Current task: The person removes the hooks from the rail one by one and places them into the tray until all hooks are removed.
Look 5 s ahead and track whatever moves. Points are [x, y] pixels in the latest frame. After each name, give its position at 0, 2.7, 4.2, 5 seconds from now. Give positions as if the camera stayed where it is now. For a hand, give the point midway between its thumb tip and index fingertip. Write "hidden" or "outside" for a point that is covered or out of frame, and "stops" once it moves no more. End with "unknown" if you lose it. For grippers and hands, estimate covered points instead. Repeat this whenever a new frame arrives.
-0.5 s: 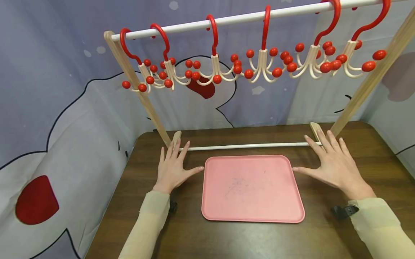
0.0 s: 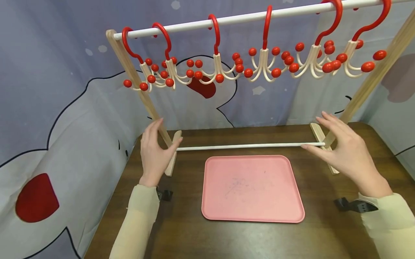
red and cream multi-prong hook: [350, 50] [377, 76] [242, 154] [221, 168]
left hand: [171, 129] [152, 110] stops
right hand: [306, 133] [395, 53] [241, 146] [220, 160]

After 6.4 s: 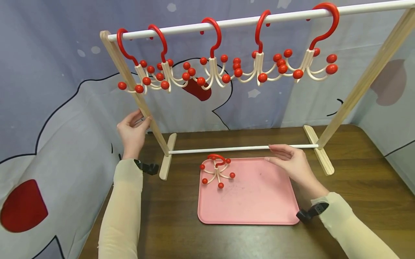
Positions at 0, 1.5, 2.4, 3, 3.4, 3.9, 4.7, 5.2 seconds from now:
red and cream multi-prong hook: [307, 58] [307, 58] [307, 58] [312, 53] [328, 47] [326, 67] [280, 125] [263, 151]
right hand: [265, 152] [332, 42] [317, 36] [326, 29] [346, 19] [343, 45] [287, 114] [266, 143]

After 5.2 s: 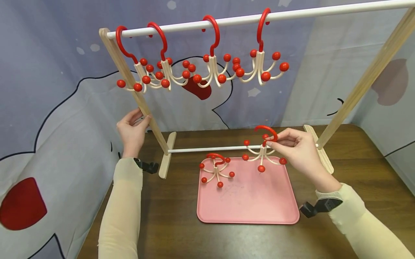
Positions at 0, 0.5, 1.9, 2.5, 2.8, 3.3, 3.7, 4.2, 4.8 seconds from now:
red and cream multi-prong hook: [263, 150] [251, 168] [242, 172] stops
right hand: [266, 142] [252, 161] [245, 162] [260, 154] [266, 146] [282, 119] [290, 101] [291, 86] [291, 76]

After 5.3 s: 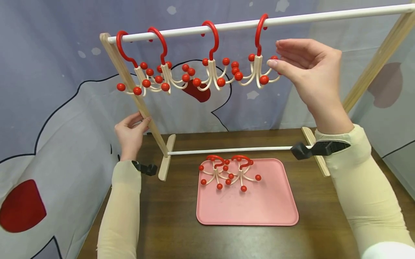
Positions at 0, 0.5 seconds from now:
right hand: [272, 56] [256, 44]

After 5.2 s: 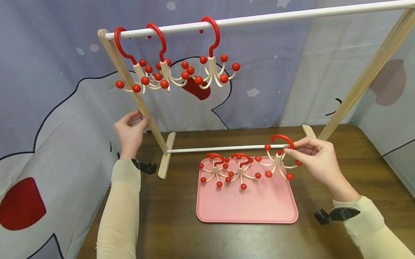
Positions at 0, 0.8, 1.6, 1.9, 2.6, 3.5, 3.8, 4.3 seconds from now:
red and cream multi-prong hook: [278, 159] [272, 172] stops
right hand: [285, 149] [276, 162] [277, 161] [279, 153] [281, 111] [238, 45] [224, 48] [213, 44]

